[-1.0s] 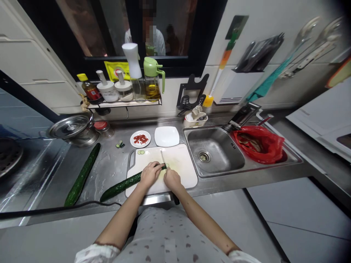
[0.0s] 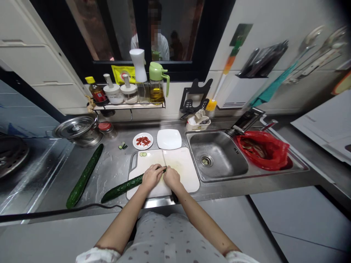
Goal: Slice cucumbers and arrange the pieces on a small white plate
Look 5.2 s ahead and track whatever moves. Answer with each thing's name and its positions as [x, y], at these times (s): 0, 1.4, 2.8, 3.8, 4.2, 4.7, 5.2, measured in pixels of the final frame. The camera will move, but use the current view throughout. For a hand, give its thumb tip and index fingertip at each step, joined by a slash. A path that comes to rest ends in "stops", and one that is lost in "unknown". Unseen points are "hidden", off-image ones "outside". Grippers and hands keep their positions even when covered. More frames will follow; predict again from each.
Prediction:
kitchen knife with black handle: [166, 167] [168, 172] [179, 175] stops
thin cucumber slice: [168, 167] [168, 167] [169, 168] [153, 153] [145, 153] stops
left hand: [162, 171]/[167, 167] [162, 171]/[167, 167] [169, 170]/[170, 165] [153, 152]/[152, 151] [146, 154]/[143, 153] [146, 153]/[146, 153] [143, 153]/[144, 152]
right hand: [167, 171]/[166, 170] [169, 177]/[169, 174] [180, 180]/[179, 178] stops

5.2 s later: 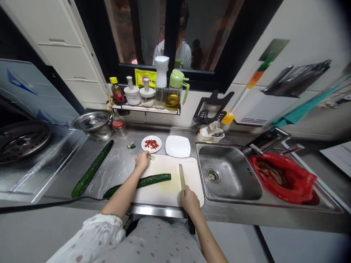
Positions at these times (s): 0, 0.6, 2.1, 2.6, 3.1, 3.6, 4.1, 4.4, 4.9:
kitchen knife with black handle: [183, 185] [183, 185] [174, 182] [174, 182] [174, 186] [173, 185] [172, 179] [172, 186] [171, 182]
left hand: [150, 157]/[151, 156] [151, 158]/[151, 155] [167, 179]/[171, 175] stops
right hand: [185, 191]/[183, 191] [185, 191]/[183, 191] [176, 188]/[175, 187] [175, 188]/[174, 186] [176, 194]/[174, 192] [175, 193]/[174, 191] [173, 186]/[172, 183] [174, 193]/[173, 191] [173, 190]/[172, 188]

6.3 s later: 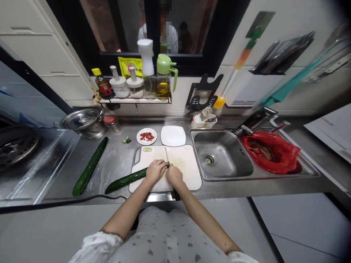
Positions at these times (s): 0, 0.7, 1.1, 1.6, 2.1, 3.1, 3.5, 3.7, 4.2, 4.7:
kitchen knife with black handle: [168, 164] [171, 172] [170, 167] [168, 162] [173, 167] [179, 174] stops
thin cucumber slice: hidden hidden hidden hidden hidden [167, 164] [166, 164] [159, 155] [148, 150] [148, 149]
left hand: [166, 166]/[169, 164] [166, 166]/[169, 164] [166, 166]/[169, 164] [166, 167]/[169, 164] [165, 165]/[166, 162] [167, 167]/[167, 164] [166, 164]/[165, 163] [158, 155]/[157, 155] [150, 151]/[149, 149] [150, 150]/[149, 148]
right hand: [170, 169]/[169, 168] [172, 178]/[172, 177] [171, 173]/[171, 171] [169, 166]/[169, 165] [176, 172]/[175, 170] [180, 175]/[176, 167] [181, 176]/[177, 168] [183, 177]/[178, 168] stops

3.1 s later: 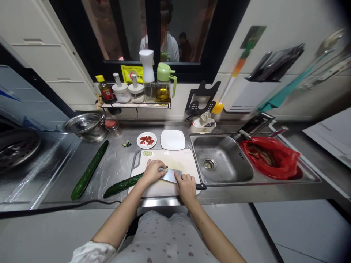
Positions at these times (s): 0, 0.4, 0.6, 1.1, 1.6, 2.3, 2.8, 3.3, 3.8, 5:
kitchen knife with black handle: [178, 178] [178, 178] [178, 177] [179, 177] [180, 177] [182, 172] [180, 166] [174, 169] [171, 168] [171, 177]
thin cucumber slice: [166, 168] [165, 168] [158, 159] [148, 153] stops
left hand: [166, 171]/[166, 168] [165, 168]/[165, 166] [157, 159]/[157, 158] [149, 155]/[148, 153] [149, 154]/[148, 152] [146, 152]/[147, 151] [161, 170]/[162, 166] [164, 171]/[167, 167] stops
right hand: [179, 179]/[175, 171] [181, 180]/[176, 171] [182, 181]/[177, 172] [183, 182]/[179, 172] [184, 182]/[180, 172] [185, 177]/[183, 172] [181, 171]/[179, 169] [176, 174]/[175, 171] [173, 173]/[172, 171] [174, 183]/[172, 182]

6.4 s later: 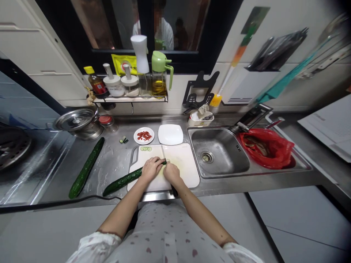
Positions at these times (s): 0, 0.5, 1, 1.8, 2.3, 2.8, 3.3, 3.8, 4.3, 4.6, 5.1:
kitchen knife with black handle: [166, 163] [168, 172] [166, 164] [166, 164] [171, 180] [179, 175] [181, 173] stops
thin cucumber slice: [168, 161] [168, 161] [168, 161] [168, 161] [168, 161] [168, 161] [168, 161] [168, 157] [150, 147] stops
left hand: [162, 165]/[165, 160] [162, 164]/[165, 160] [162, 164]/[165, 160] [162, 164]/[165, 160] [162, 164]/[165, 160] [163, 165]/[164, 158] [169, 162]/[169, 160] [168, 159]/[168, 159] [152, 148]/[151, 147] stops
right hand: [167, 167]/[167, 164] [171, 178]/[169, 177] [168, 169]/[167, 167] [168, 169]/[167, 167] [174, 185]/[173, 183] [182, 182]/[181, 181] [184, 179]/[182, 178] stops

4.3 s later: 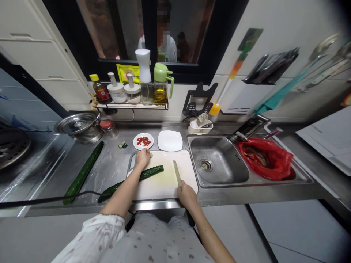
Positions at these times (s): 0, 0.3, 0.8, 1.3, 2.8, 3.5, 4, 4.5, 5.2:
kitchen knife with black handle: [179, 181] [179, 181] [180, 181] [180, 180] [167, 173] [167, 173] [167, 178] [165, 172] [164, 170]
thin cucumber slice: [149, 153] [147, 152] [147, 153] [141, 154] stops
left hand: [150, 154]/[150, 153] [148, 154]/[148, 152] [149, 156]/[149, 154] [155, 163]/[154, 161] [160, 171]/[164, 168] stops
right hand: [182, 187]/[180, 186] [182, 187]/[180, 186] [182, 187]/[180, 186] [182, 188]/[180, 187] [168, 178]/[168, 178] [168, 180]/[167, 178] [169, 184]/[168, 183] [167, 178]/[166, 176] [166, 175]/[165, 173]

